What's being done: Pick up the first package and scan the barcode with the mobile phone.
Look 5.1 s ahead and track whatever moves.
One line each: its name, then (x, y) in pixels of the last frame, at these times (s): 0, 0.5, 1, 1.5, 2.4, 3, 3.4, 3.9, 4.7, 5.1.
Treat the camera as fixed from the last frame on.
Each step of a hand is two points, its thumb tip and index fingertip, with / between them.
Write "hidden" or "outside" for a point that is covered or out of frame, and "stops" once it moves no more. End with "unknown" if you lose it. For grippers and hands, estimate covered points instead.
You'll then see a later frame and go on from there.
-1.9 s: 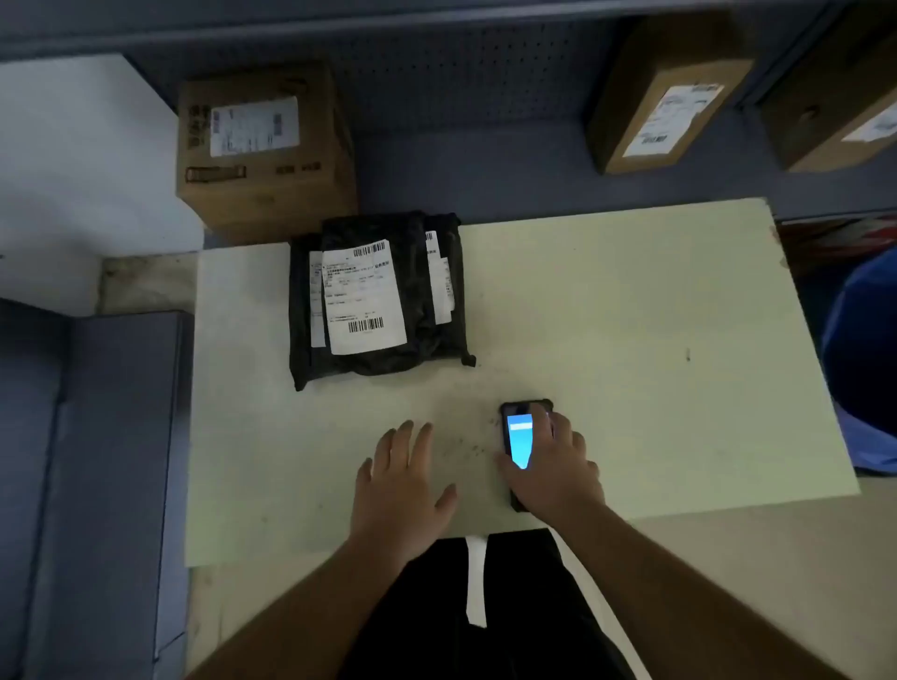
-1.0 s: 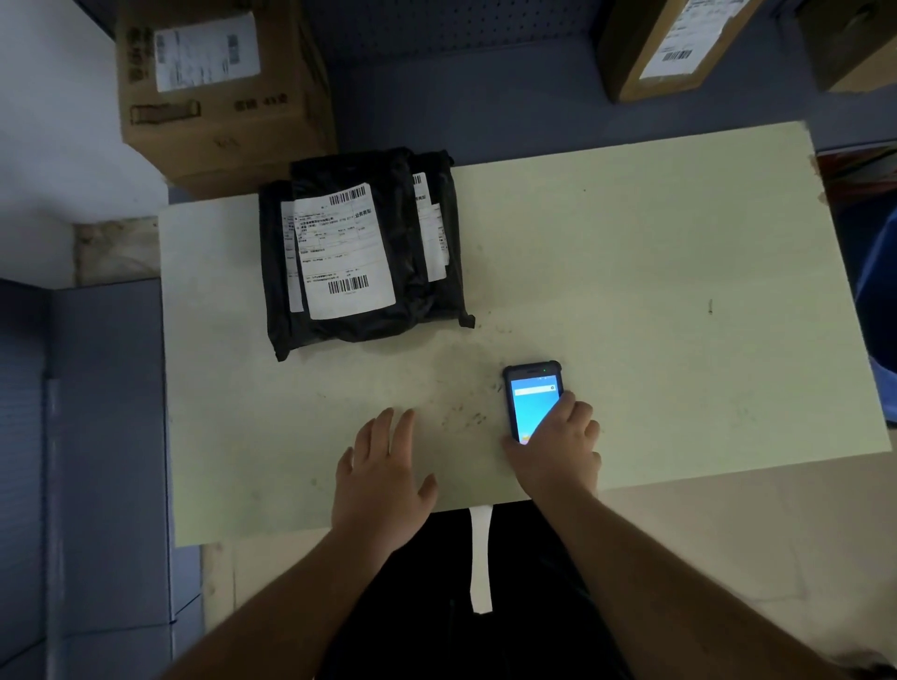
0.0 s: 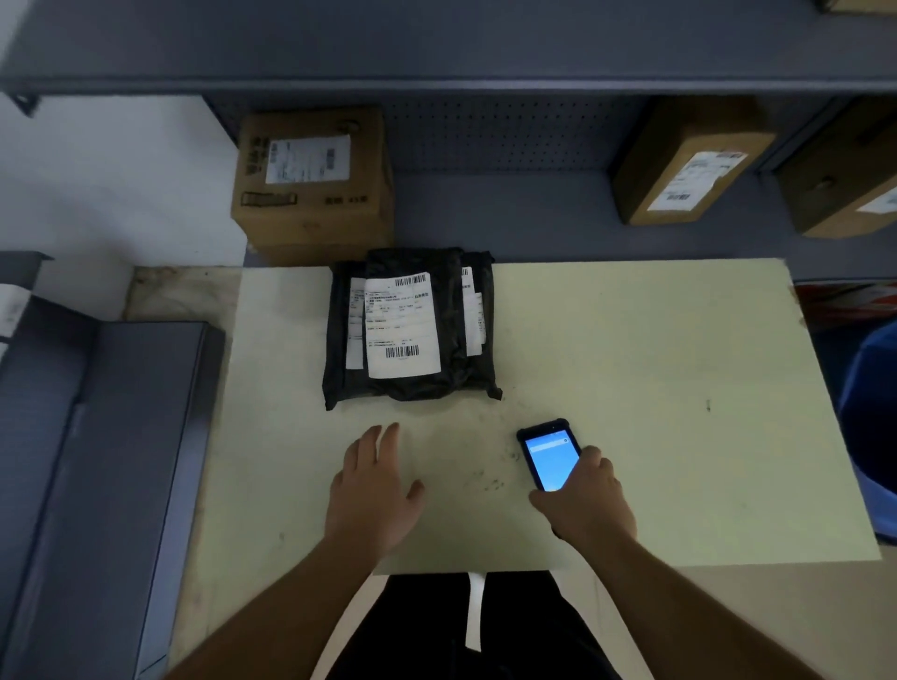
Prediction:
black mobile phone: (556, 472) (553, 461) (579, 476) (584, 475) (547, 429) (526, 457) (524, 466) (530, 476) (527, 485) (569, 467)
black package with white label: (412, 322) (412, 322) (413, 323) (425, 320) (441, 326) (449, 328) (451, 335) (449, 339) (441, 341) (470, 340)
left hand: (420, 476)/(392, 419) (395, 388)/(366, 379) (419, 361)/(381, 365) (424, 362)/(396, 363) (444, 387)/(438, 362) (445, 401)/(422, 367) (443, 409)/(423, 375) (444, 415)/(421, 380) (438, 415)/(414, 380) (471, 411)/(448, 378)
right hand: (536, 496)/(577, 466) (534, 485)/(573, 455) (558, 502)/(599, 469) (566, 502)/(604, 466) (538, 466)/(562, 424) (502, 485)/(534, 451) (498, 495)/(532, 458) (506, 503)/(538, 468) (504, 513)/(533, 476) (547, 492)/(574, 460)

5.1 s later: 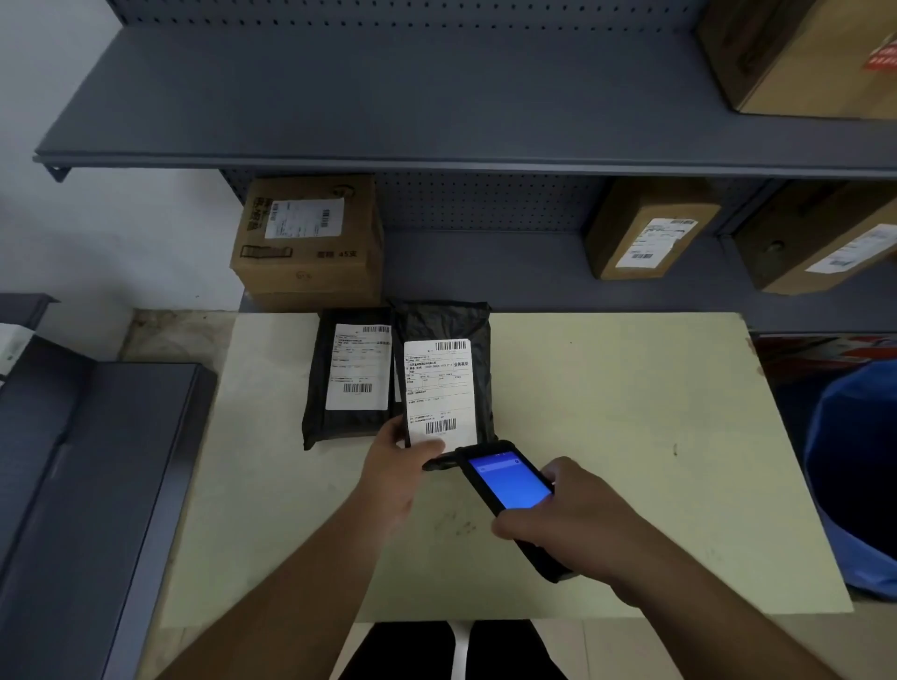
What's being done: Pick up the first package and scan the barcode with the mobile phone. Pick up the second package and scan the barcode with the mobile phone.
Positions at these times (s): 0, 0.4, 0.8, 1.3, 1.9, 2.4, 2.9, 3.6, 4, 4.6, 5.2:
black mobile phone: (519, 502) (590, 489) (651, 487) (720, 492) (748, 504) (753, 507) (696, 491) (546, 471) (469, 467) (431, 454) (436, 454)
black package with white label: (443, 384) (502, 386) (548, 389) (607, 389) (653, 380) (672, 373) stops
left hand: (442, 452)/(422, 420) (502, 438)/(499, 418) (551, 437)/(544, 423) (603, 436)/(609, 422) (659, 421)/(640, 406) (673, 417)/(657, 405) (630, 415)/(598, 404) (504, 408)/(483, 395) (408, 409)/(398, 397) (330, 397)/(305, 390) (378, 409)/(333, 412)
right hand: (498, 525)/(528, 497) (573, 511)/(596, 488) (636, 501)/(656, 481) (706, 500)/(728, 483) (741, 499)/(766, 483) (744, 504)/(769, 489) (681, 496)/(709, 478) (525, 495)/(552, 468) (449, 486)/(476, 455) (408, 469)/(443, 433) (415, 465)/(453, 436)

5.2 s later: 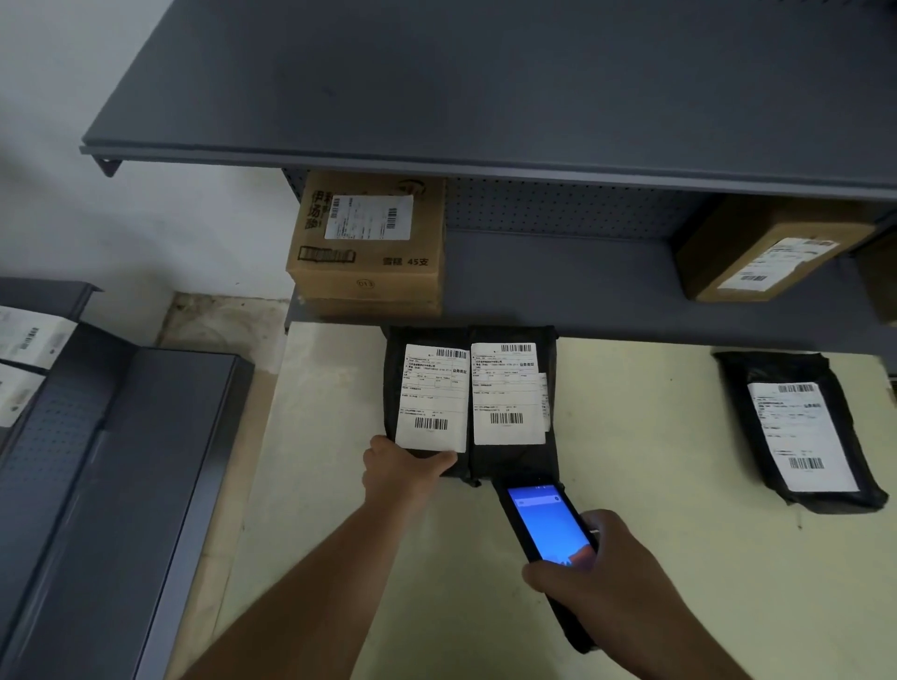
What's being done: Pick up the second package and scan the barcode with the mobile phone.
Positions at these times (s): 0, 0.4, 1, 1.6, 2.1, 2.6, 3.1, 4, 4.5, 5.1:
black mobile phone: (554, 547) (557, 549) (576, 572) (579, 572) (567, 560) (560, 577) (568, 580) (696, 573) (800, 573) (886, 580)
black package with white label: (428, 402) (434, 401) (434, 404) (410, 382) (435, 373) (456, 388) (461, 392) (556, 393) (642, 417) (682, 423)
left hand: (454, 453)/(398, 447) (462, 455)/(405, 447) (448, 456)/(426, 459) (426, 443)/(391, 435) (446, 467)/(417, 431) (463, 489)/(427, 441) (470, 491)/(435, 441) (581, 472)/(546, 445) (661, 484)/(656, 474) (703, 489)/(688, 482)
right hand: (532, 565)/(569, 519) (535, 562)/(572, 518) (553, 586)/(595, 533) (557, 606)/(584, 538) (545, 597)/(576, 552) (537, 611)/(569, 571) (546, 612)/(581, 574) (674, 599)/(703, 573) (785, 598)/(806, 578) (875, 602)/(880, 570)

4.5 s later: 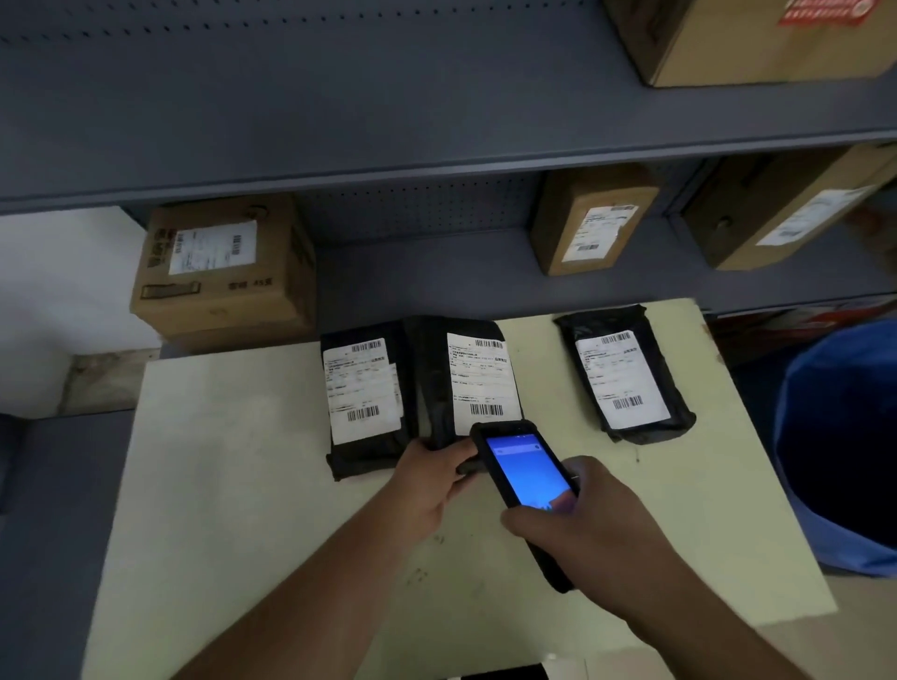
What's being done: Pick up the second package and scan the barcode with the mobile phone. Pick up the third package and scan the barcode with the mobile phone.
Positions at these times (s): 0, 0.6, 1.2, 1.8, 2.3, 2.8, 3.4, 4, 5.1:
black mobile phone: (534, 492) (616, 484) (647, 480) (596, 485) (486, 493) (409, 510) (419, 510) (446, 511) (436, 516)
black package with white label: (468, 388) (521, 387) (555, 371) (550, 378) stops
black package with white label: (367, 398) (367, 398) (367, 398) (367, 398) (367, 398) (367, 395) (371, 396) (386, 389) (384, 401)
left hand: (479, 445)/(480, 438) (532, 443)/(525, 440) (559, 417)/(538, 409) (528, 418)/(501, 406) (424, 435)/(411, 420) (344, 436)/(312, 423) (396, 428)/(343, 439) (411, 430)/(351, 429) (382, 476)/(364, 452)
right hand: (516, 516)/(544, 496) (597, 503)/(620, 477) (633, 494)/(653, 476) (578, 501)/(604, 473) (461, 513)/(498, 474) (379, 531)/(428, 477) (391, 534)/(432, 495) (419, 530)/(462, 484) (417, 542)/(448, 518)

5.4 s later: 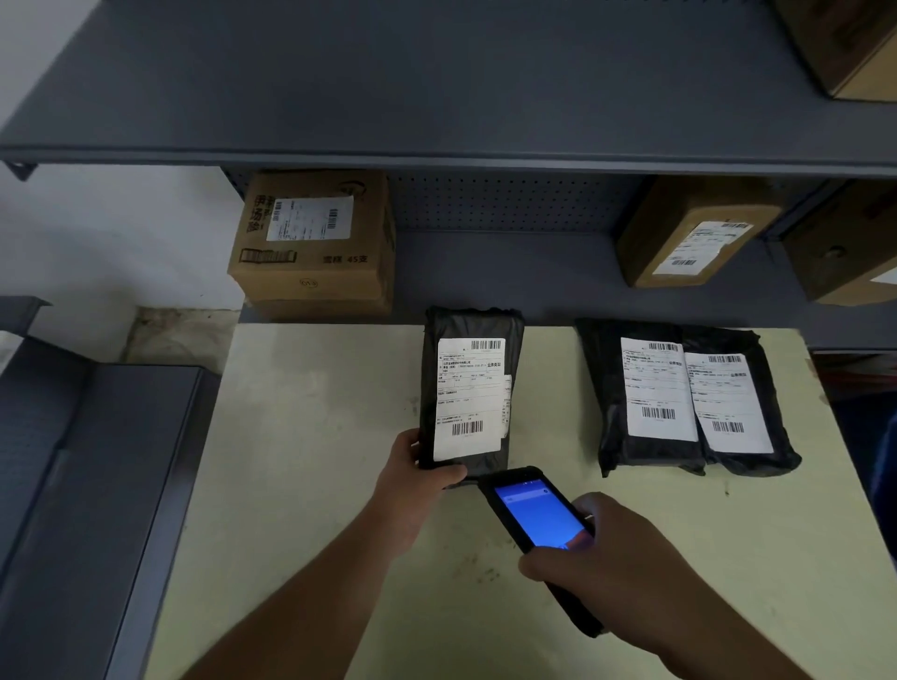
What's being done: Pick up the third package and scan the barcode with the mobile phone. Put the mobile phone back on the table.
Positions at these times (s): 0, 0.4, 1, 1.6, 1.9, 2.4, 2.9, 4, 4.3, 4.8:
black mobile phone: (548, 537) (544, 538) (547, 542) (613, 546) (680, 542) (798, 551) (861, 562) (759, 541) (687, 521) (578, 515)
black package with white label: (471, 397) (471, 398) (475, 396) (512, 384) (552, 372) (633, 368) (719, 384) stops
left hand: (467, 476)/(439, 437) (465, 480)/(439, 440) (471, 481)/(443, 437) (516, 465)/(490, 431) (557, 452)/(531, 423) (645, 436)/(624, 420) (734, 442)/(722, 428) (661, 426)/(627, 412) (590, 423)/(565, 410) (492, 458)/(471, 443)
right hand: (525, 560)/(557, 533) (522, 560)/(554, 538) (530, 568)/(557, 543) (597, 574)/(620, 542) (663, 566)/(688, 547) (783, 572)/(803, 559) (841, 579)/(858, 561) (749, 557)/(764, 527) (672, 548)/(692, 526) (554, 547)/(597, 519)

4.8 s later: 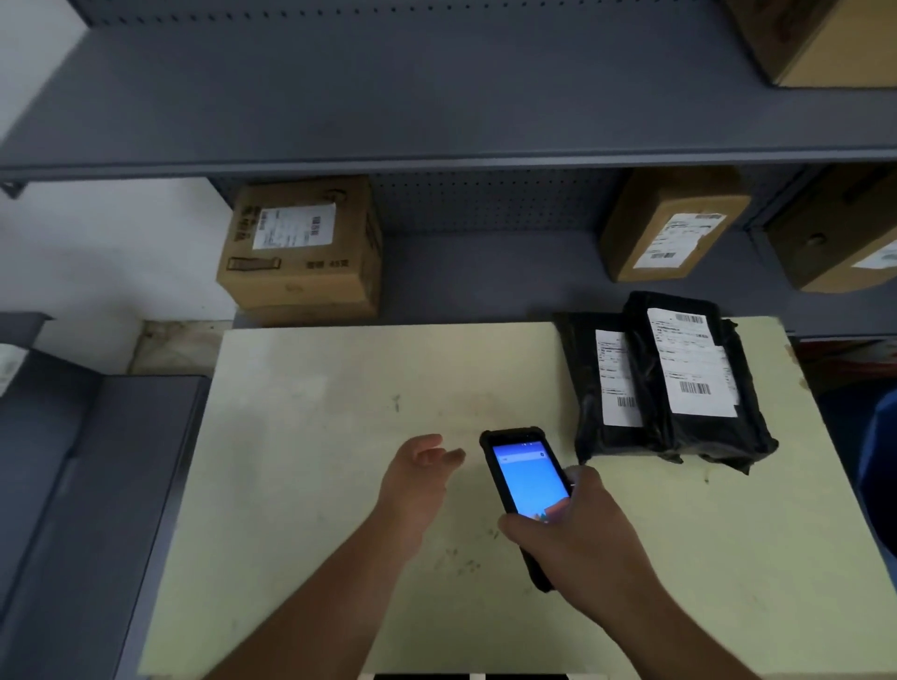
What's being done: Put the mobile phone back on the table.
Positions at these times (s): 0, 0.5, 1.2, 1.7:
black mobile phone: (534, 498) (497, 532) (501, 569) (498, 581)
left hand: (462, 449)/(445, 436) (429, 494)/(414, 476) (444, 534)/(430, 514) (444, 554)/(431, 537)
right hand: (510, 528)/(552, 501) (472, 560)/(514, 533) (478, 588)/(521, 567) (466, 599)/(523, 567)

